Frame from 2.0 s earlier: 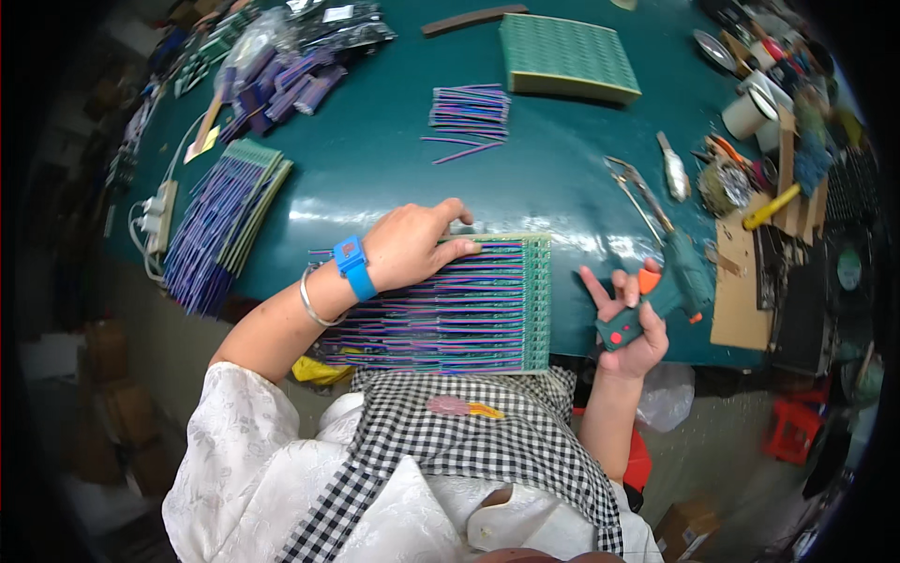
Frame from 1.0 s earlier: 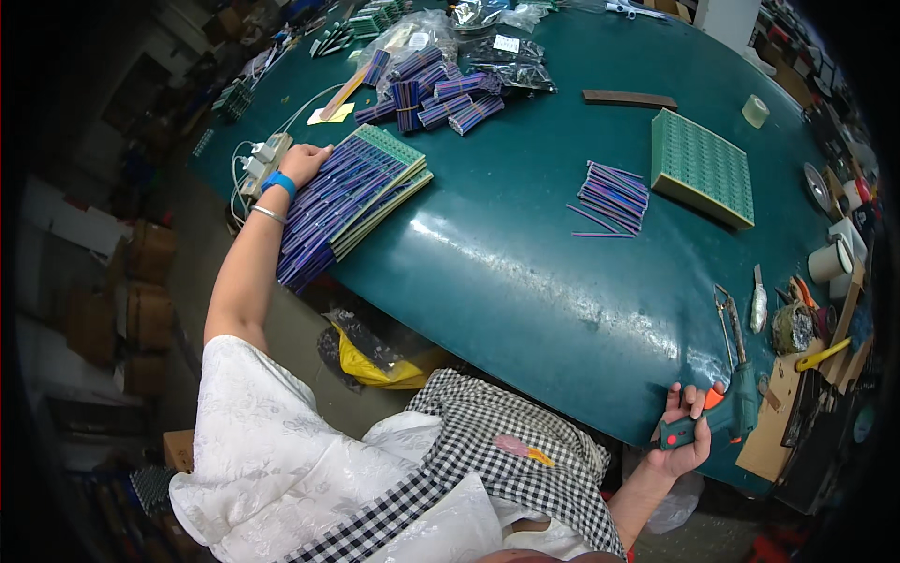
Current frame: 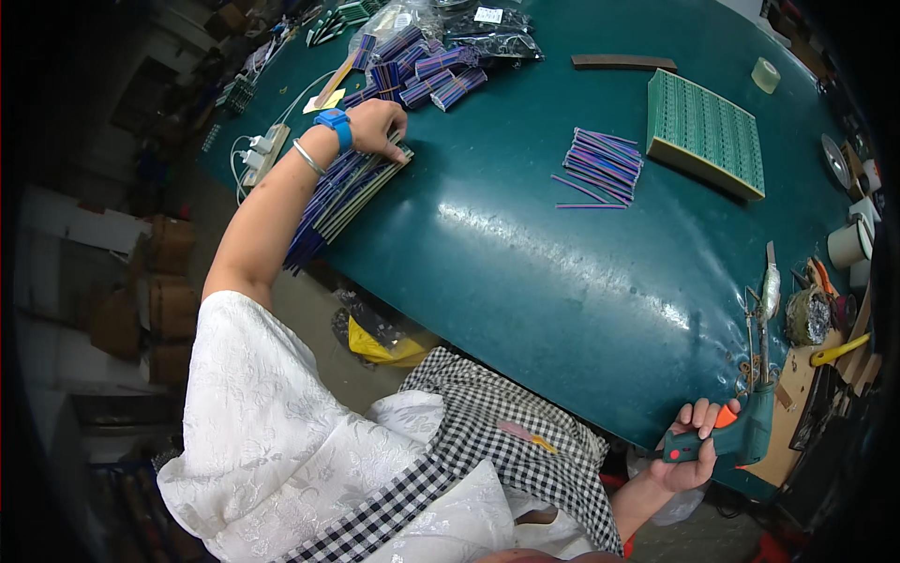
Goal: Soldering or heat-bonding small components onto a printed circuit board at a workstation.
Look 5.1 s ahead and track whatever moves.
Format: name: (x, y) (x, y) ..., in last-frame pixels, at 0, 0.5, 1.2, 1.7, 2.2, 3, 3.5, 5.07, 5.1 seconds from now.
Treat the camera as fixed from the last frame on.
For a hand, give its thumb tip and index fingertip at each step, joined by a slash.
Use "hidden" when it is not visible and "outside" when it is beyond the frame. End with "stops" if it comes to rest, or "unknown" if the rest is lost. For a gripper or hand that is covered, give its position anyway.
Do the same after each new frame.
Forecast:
teal soldering gun with orange trigger: (755, 412) (758, 415) (758, 422) (758, 421) (764, 454) (765, 376) (785, 411) (701, 370) (702, 367)
green circuit board panel: (706, 129) (706, 129) (706, 129) (724, 136) (641, 321) (665, 312) stops
multicolored ribbon wire: (591, 205) (591, 205) (591, 205) (591, 205) (591, 205) hidden hidden (589, 225) (589, 225)
left hand: (396, 161)/(395, 133) (408, 170)/(415, 145) (614, 140)/(627, 98) (679, 139)/(707, 132) (602, 374)/(636, 334) (603, 218)/(595, 213) (610, 206)/(612, 198) (591, 237)/(618, 229) (591, 238)/(618, 230)
right hand: (709, 438)/(734, 396) (715, 440)/(738, 396) (712, 443)/(739, 401) (714, 444)/(740, 401) (727, 457)/(750, 422) (708, 388)/(735, 353) (731, 435)/(761, 401) (650, 389)/(658, 376) (652, 386)/(657, 374)

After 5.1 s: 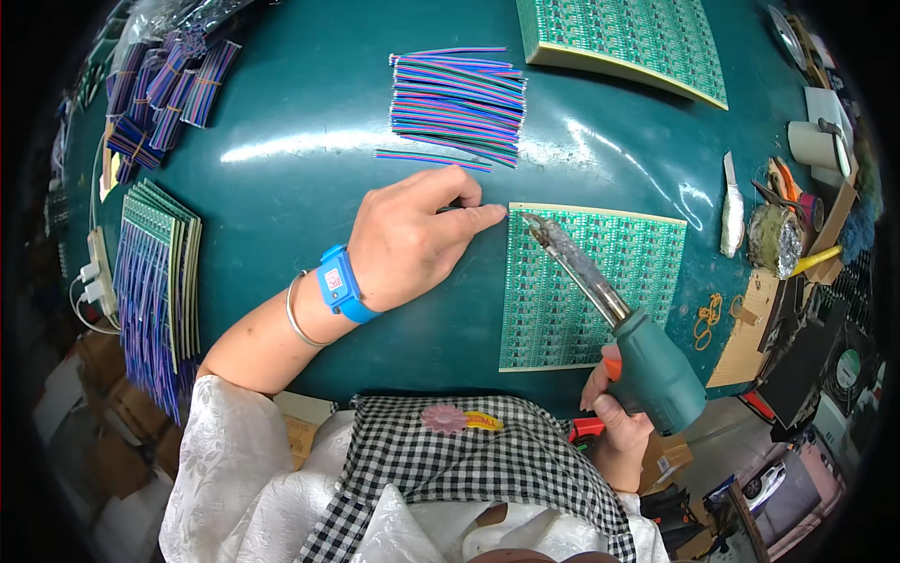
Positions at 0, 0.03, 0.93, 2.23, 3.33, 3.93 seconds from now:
teal soldering gun with orange trigger: (650, 359) (650, 357) (657, 348) (651, 350) (664, 347) (682, 360)
multicolored ribbon wire: (453, 208) (453, 208) (459, 212) hidden hidden (495, 214)
multicolored ribbon wire: (433, 159) (433, 159) (433, 159) (433, 159) (433, 159) (475, 166)
left hand: (461, 223)/(499, 208) (461, 223)/(499, 209) (466, 226)/(497, 213) (468, 228)/(495, 213) (464, 234)/(496, 214) (453, 159)/(455, 150)
right hand: (590, 401)/(598, 368) (592, 398)/(596, 367) (599, 394)/(615, 339) (594, 389)/(607, 352) (606, 395)/(617, 331) (620, 404)/(638, 340)

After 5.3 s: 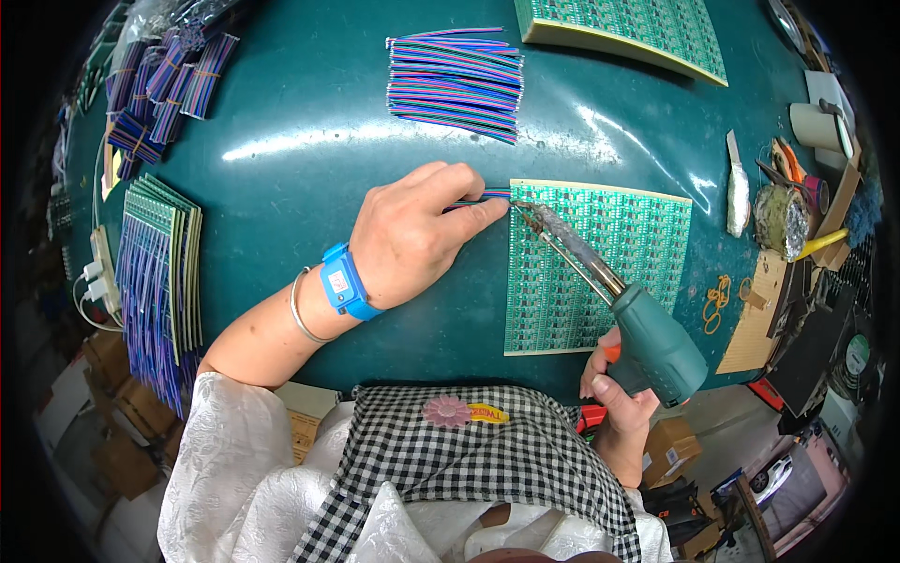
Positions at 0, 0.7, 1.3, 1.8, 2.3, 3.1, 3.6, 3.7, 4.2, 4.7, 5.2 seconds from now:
teal soldering gun with orange trigger: (651, 334) (650, 333) (657, 338) (668, 339) (654, 337) (671, 337) (668, 337) (670, 336) (665, 336) (656, 343) (680, 343)
multicolored ribbon wire: (461, 204) (469, 203) (470, 205) (477, 205) (475, 205) (496, 199) stops
right hand: (592, 381)/(606, 330) (590, 381)/(608, 335) (593, 388)/(612, 339) (605, 385)/(619, 333) (595, 380)/(616, 329) (606, 384)/(622, 330) (607, 383)/(621, 335) (606, 383)/(620, 329) (601, 383)/(614, 330) (598, 386)/(611, 352) (615, 388)/(627, 335)

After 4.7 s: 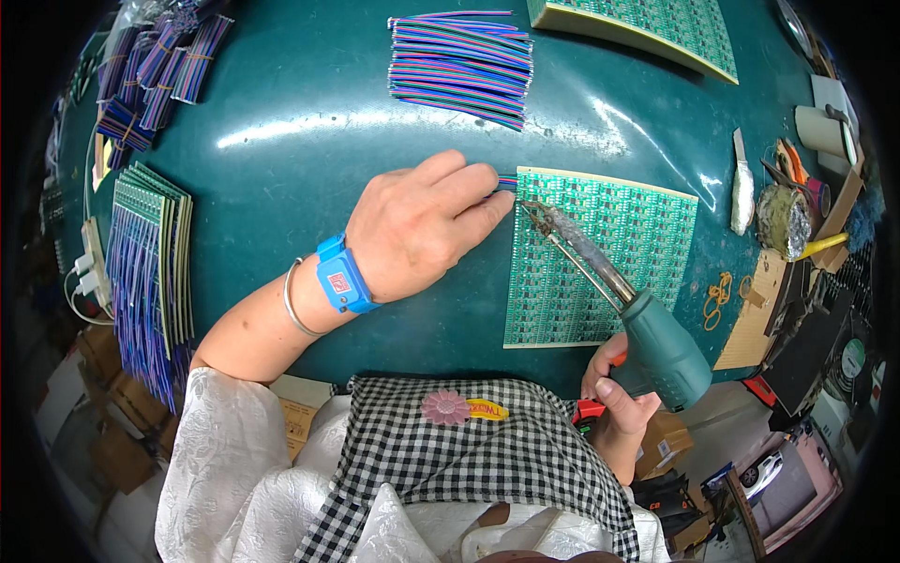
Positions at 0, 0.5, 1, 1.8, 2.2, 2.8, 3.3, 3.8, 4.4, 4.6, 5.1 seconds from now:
teal soldering gun with orange trigger: (658, 339) (682, 339) (781, 391) (766, 374) (753, 368) (726, 350) (707, 350) (682, 350) (662, 354) (651, 349) (646, 342)
multicolored ribbon wire: (503, 187) (505, 189) (478, 200) stops
multicolored ribbon wire: hidden hidden hidden hidden (506, 66) (467, 161) (469, 162) (484, 162) (471, 204) stops
multicolored ribbon wire: hidden hidden hidden hidden hidden (468, 149) (425, 135) stops
left hand: (470, 213)/(504, 195) (470, 215)/(504, 197) (454, 208)/(500, 194) (497, 71)/(497, 64) (484, 66)/(482, 50) (439, 155)/(451, 137) (448, 158)/(445, 153) (449, 167)/(460, 159) (467, 219)/(500, 209) stops
right hand: (600, 381)/(613, 346) (617, 383)/(629, 330) (727, 403)/(754, 351) (707, 381)/(738, 337) (684, 386)/(720, 336) (655, 381)/(687, 322) (636, 387)/(665, 325) (612, 393)/(637, 323) (594, 399)/(609, 335) (588, 393)/(601, 337) (582, 386)/(600, 349)

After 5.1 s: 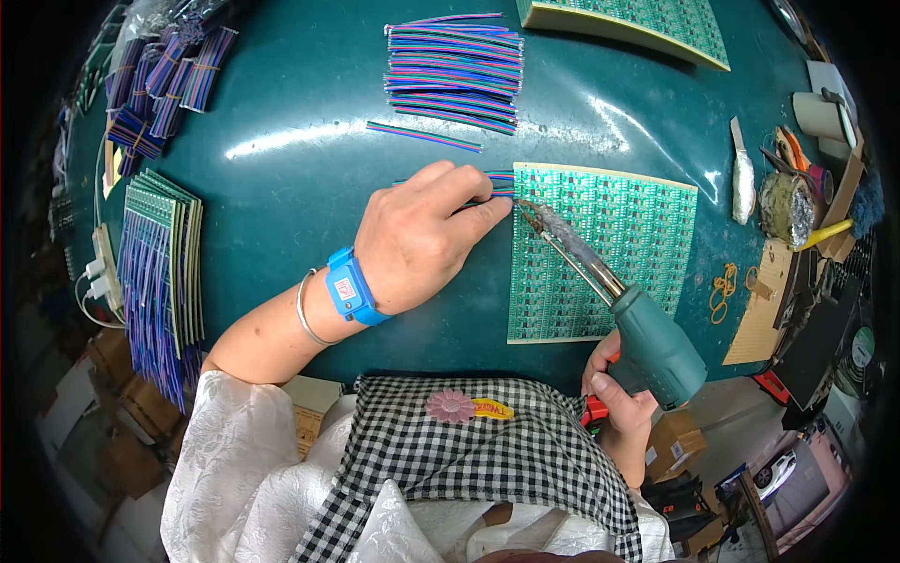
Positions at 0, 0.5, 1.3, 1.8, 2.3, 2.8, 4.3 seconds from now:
teal soldering gun with orange trigger: (651, 335) (666, 337) (661, 342) (648, 348) (657, 347) (663, 345) (661, 360)
multicolored ribbon wire: (471, 204) (474, 205) (482, 204) (502, 196) stops
multicolored ribbon wire: (423, 135) (423, 135) (423, 135) (423, 135) (423, 135) (423, 135) (470, 215)
right hand: (588, 381)/(605, 343) (603, 382)/(615, 328) (597, 388)/(612, 335) (583, 386)/(594, 351) (593, 390)/(607, 346) (599, 387)/(610, 346) (596, 404)/(612, 343)

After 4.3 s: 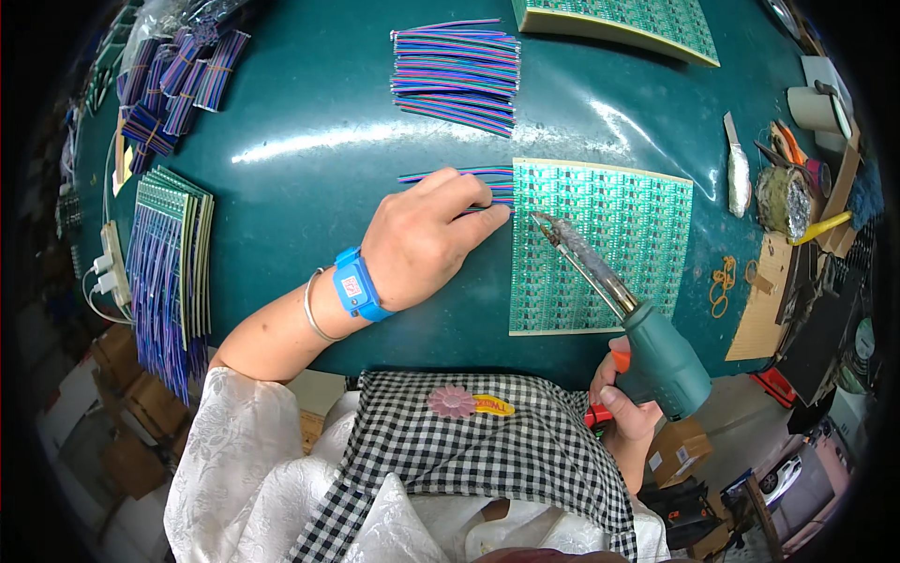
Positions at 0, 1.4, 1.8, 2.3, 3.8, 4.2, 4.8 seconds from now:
teal soldering gun with orange trigger: (662, 352) (649, 347) (653, 345) (648, 347) (662, 348) (647, 352) (706, 348)
multicolored ribbon wire: (472, 210) (474, 204) (476, 203) (475, 206) (480, 209) (503, 205) (501, 205)
right hand: (598, 397)/(612, 336) (590, 388)/(599, 367) (592, 384)/(600, 370) (590, 388)/(599, 355) (598, 391)/(612, 339) (587, 390)/(597, 360) (640, 386)/(657, 328)

